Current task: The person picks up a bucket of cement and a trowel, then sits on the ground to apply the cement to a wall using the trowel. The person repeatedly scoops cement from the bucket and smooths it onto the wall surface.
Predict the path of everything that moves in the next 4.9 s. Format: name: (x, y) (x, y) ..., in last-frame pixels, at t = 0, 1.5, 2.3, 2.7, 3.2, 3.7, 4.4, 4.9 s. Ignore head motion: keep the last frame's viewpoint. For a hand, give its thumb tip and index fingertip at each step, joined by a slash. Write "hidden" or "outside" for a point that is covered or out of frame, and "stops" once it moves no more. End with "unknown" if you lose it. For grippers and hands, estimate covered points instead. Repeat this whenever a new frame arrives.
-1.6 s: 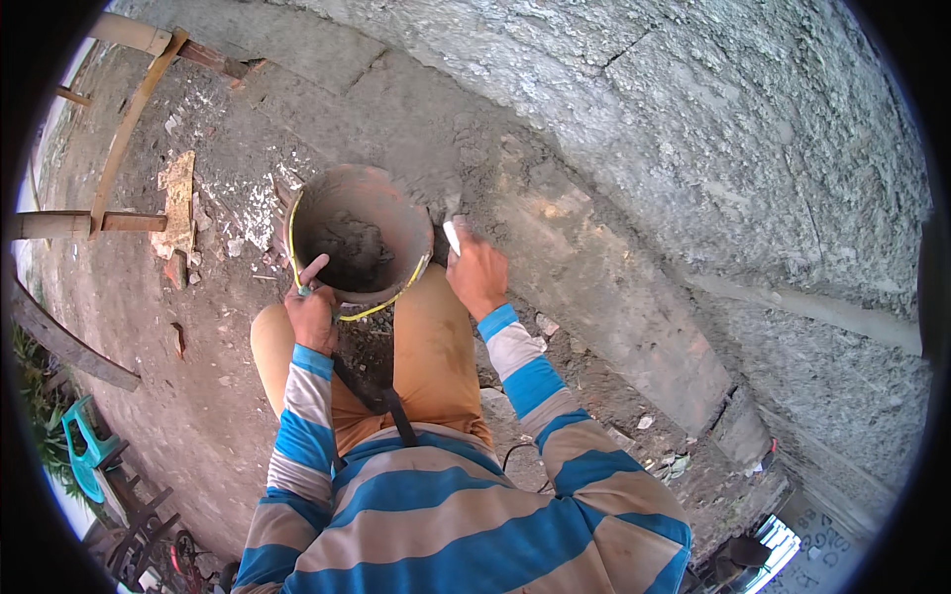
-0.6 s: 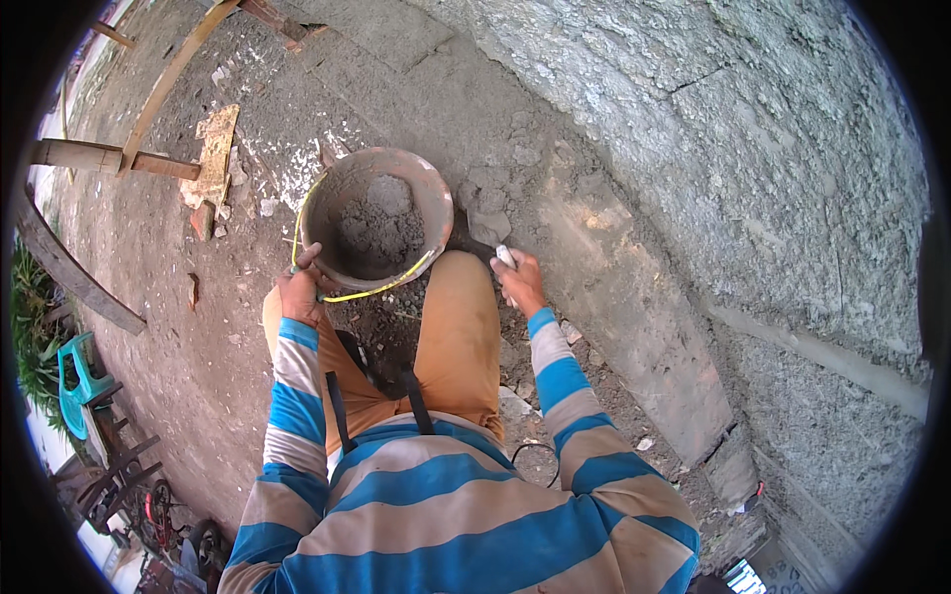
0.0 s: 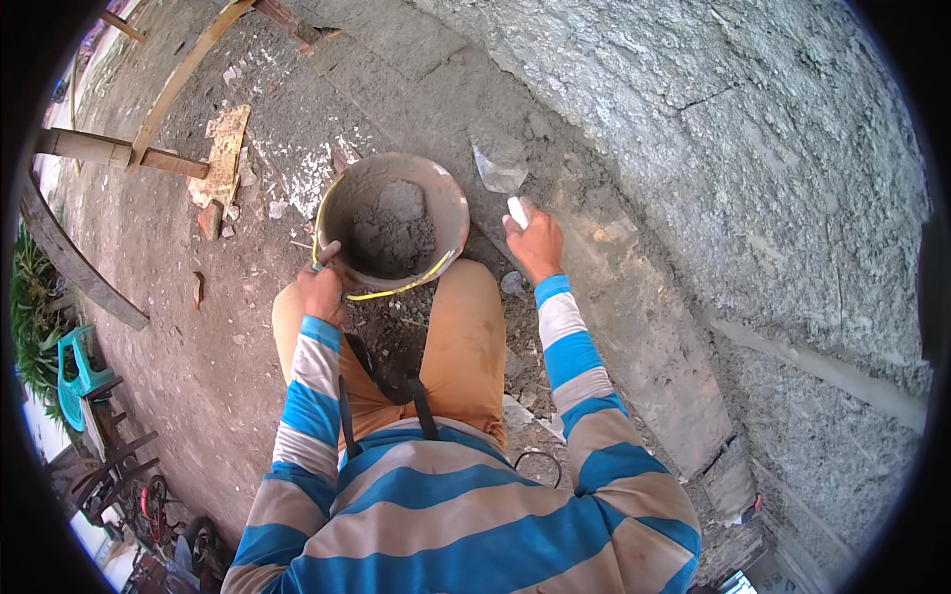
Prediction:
cement bucket with yellow handle: (391, 223) (364, 272) (364, 272) (364, 272) (365, 283) stops
white-handled metal trowel: (504, 175) (541, 285) (562, 308) (542, 268) (548, 296) (537, 275) (523, 211) (547, 249)
left hand: (336, 270)/(337, 244) (433, 222)/(430, 210) (428, 201)/(411, 200) (358, 215)/(344, 207) (347, 306)/(308, 277) (331, 320)/(294, 307) (326, 316)/(297, 310) (331, 313)/(302, 304)
right hand: (507, 221)/(518, 205) (552, 330)/(558, 327) (524, 342)/(538, 340) (492, 278)/(509, 279) (505, 287)/(512, 299) (490, 272)/(499, 279) (476, 187)/(485, 197) (503, 252)/(512, 256)

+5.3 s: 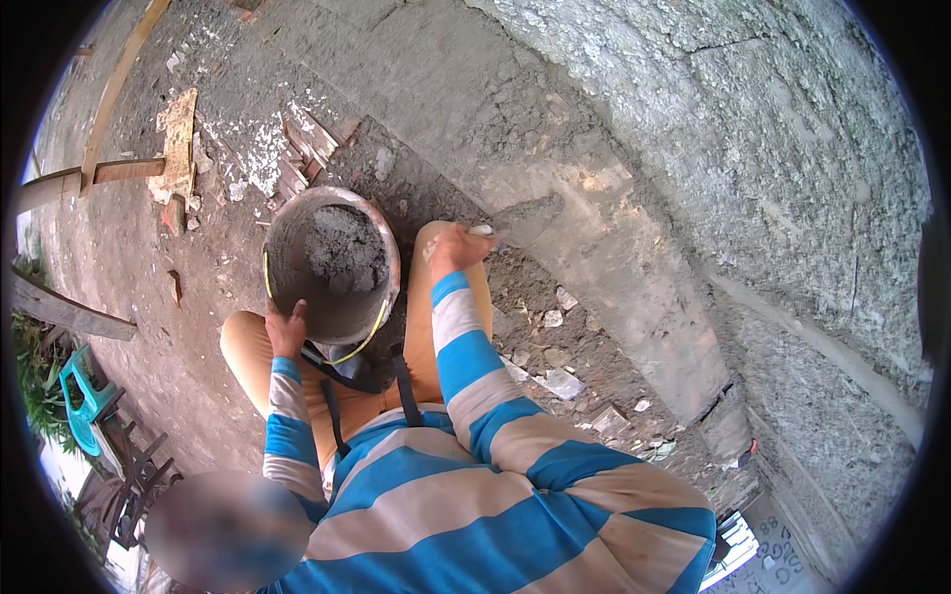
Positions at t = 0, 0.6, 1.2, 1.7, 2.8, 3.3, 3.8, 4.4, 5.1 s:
cement bucket with yellow handle: (333, 267) (339, 260) (355, 243) (378, 217) (386, 211) (386, 212) (372, 217) (359, 218) (351, 227)
white-handled metal trowel: (514, 217) (488, 169) (517, 115) (524, 129) (582, 142) (559, 149) (530, 204) (563, 129) (508, 204)
left hand: (302, 302)/(271, 296) (302, 290)/(279, 282) (308, 283)/(299, 273) (318, 240)/(313, 219) (318, 231)/(317, 217) (324, 215)/(319, 204) (305, 230)/(303, 221) (298, 237)/(296, 234) (292, 251)/(288, 240)
right hand: (460, 224)/(473, 227) (442, 169)/(450, 172) (481, 133)/(488, 135) (495, 178)/(504, 172) (599, 159)/(614, 168) (579, 173)/(596, 179) (557, 218)/(573, 221) (579, 142)/(597, 153) (537, 233)/(555, 240)

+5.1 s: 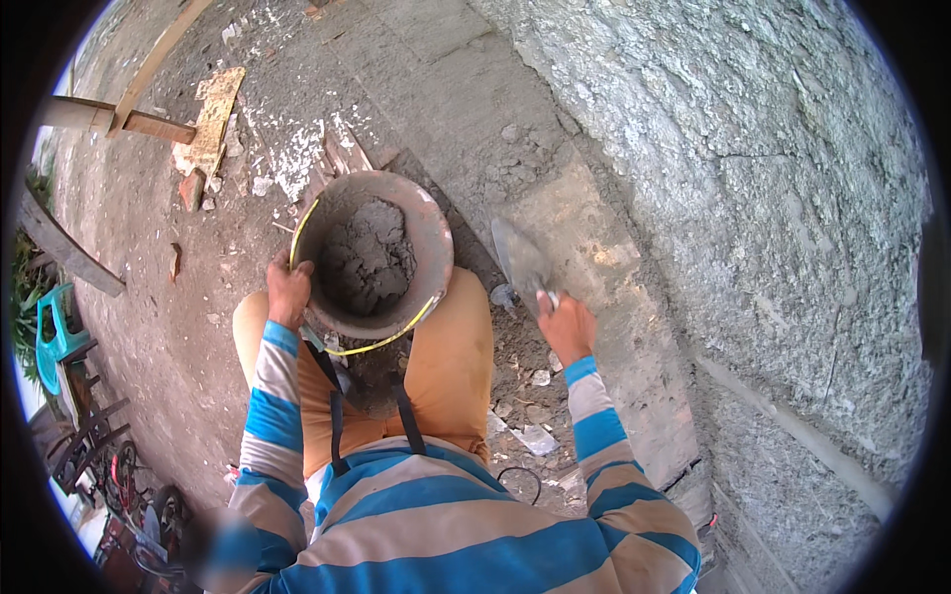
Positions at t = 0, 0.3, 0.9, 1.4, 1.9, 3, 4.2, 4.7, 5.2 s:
white-handled metal trowel: (523, 264) (551, 202) (541, 151) (414, 236) (493, 252) (423, 228) (498, 170) (503, 219) (564, 144)
right hand: (545, 296)/(559, 306) (558, 213)/(570, 227) (558, 171)/(569, 185) (473, 266)/(495, 255) (521, 272)/(536, 275) (468, 249)/(487, 244) (524, 195)/(545, 199) (523, 235)/(540, 238) (578, 159)/(593, 172)

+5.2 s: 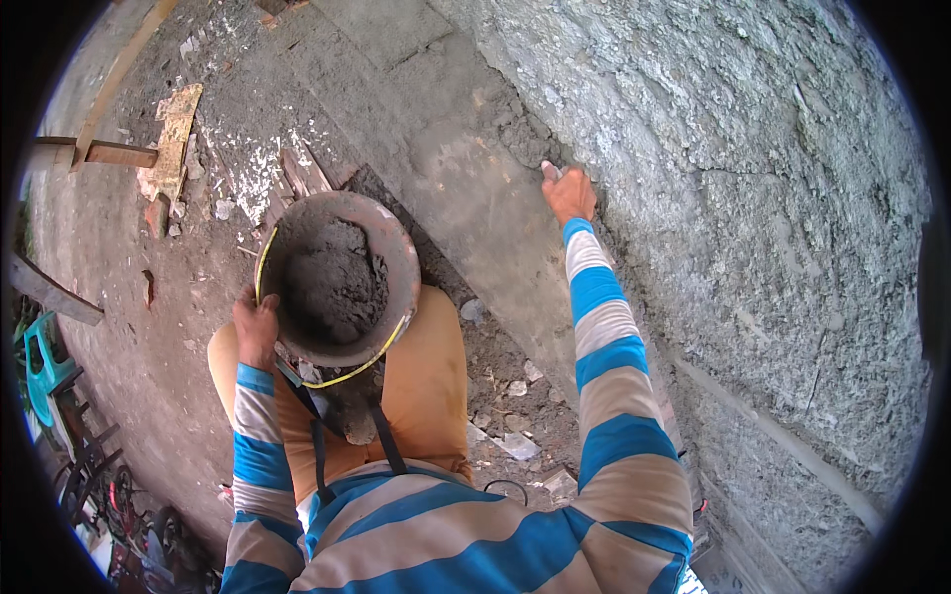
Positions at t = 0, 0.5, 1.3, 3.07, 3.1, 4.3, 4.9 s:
white-handled metal trowel: (532, 148) (429, 226) (418, 128) (486, 154) (486, 153) (473, 103) (468, 94)
left hand: (272, 298)/(270, 286) (278, 289)/(277, 279) (273, 314)/(270, 308) (273, 309)/(270, 299) (273, 311)/(270, 301) (275, 312)/(274, 307) (290, 305)/(286, 297)
right hand: (548, 165)/(565, 176) (465, 255)/(487, 248) (439, 132)/(458, 143) (511, 166)/(530, 172) (512, 163)/(530, 170) (489, 109)/(511, 115) (487, 116)/(503, 125)

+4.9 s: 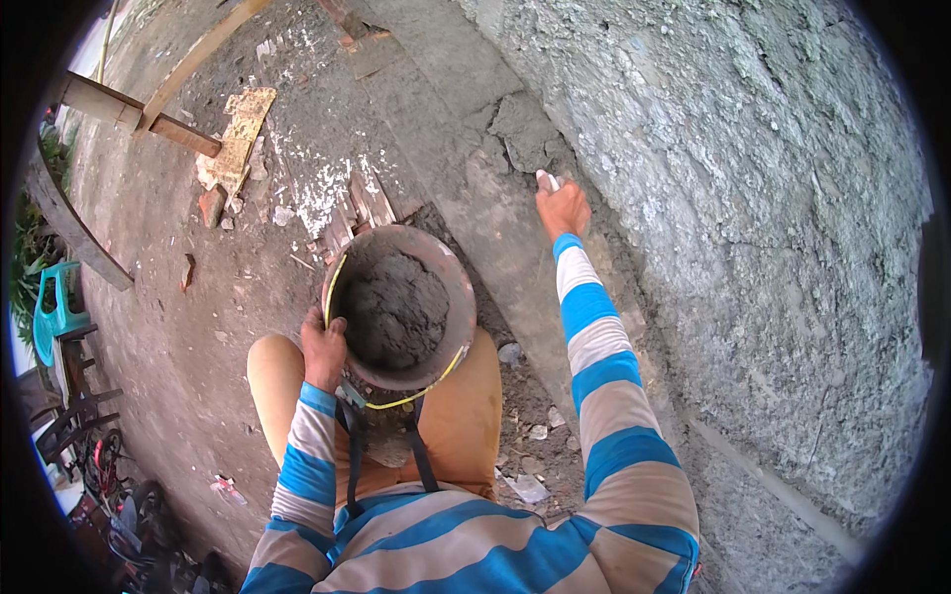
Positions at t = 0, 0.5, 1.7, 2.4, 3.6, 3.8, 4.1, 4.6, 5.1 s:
white-handled metal trowel: (529, 151) (495, 230) (540, 151) (464, 161) (514, 171) (522, 194) (512, 212) (513, 213) (516, 257)
right hand: (545, 175)/(557, 184) (518, 267)/(535, 267) (554, 177)/(571, 190) (470, 166)/(460, 187) (522, 179)/(499, 190) (527, 207)/(505, 219) (522, 224)/(509, 242) (520, 233)/(498, 244) (540, 279)/(556, 281)

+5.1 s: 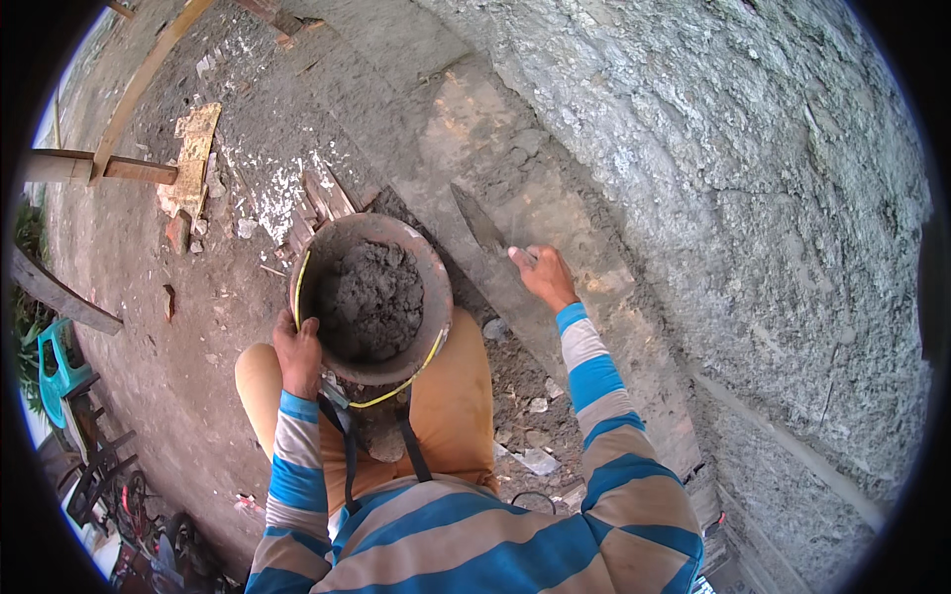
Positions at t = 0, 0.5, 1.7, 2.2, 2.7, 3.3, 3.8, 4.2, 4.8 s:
cement bucket with yellow handle: (371, 298) (377, 296) (378, 297) (384, 295) (367, 300) (344, 322) (352, 320) (349, 327) (350, 331)
white-handled metal trowel: (487, 229) (533, 151) (484, 139) (489, 196) (559, 188) (527, 203) (400, 228) (413, 211) (400, 128)
left hand: (312, 319)/(310, 315) (318, 314)/(316, 309) (317, 314)/(315, 306) (325, 312)/(324, 298) (304, 317)/(302, 306) (287, 335)/(276, 333) (281, 319)/(283, 322) (278, 325)/(284, 327) (278, 326)/(283, 331)
right hand: (515, 250)/(534, 248) (548, 167)/(562, 177) (496, 148)/(477, 170) (505, 206)/(490, 228) (578, 206)/(593, 211) (544, 241)/(565, 243) (432, 261)/(455, 259) (446, 220)/(469, 219) (420, 121)/(444, 124)

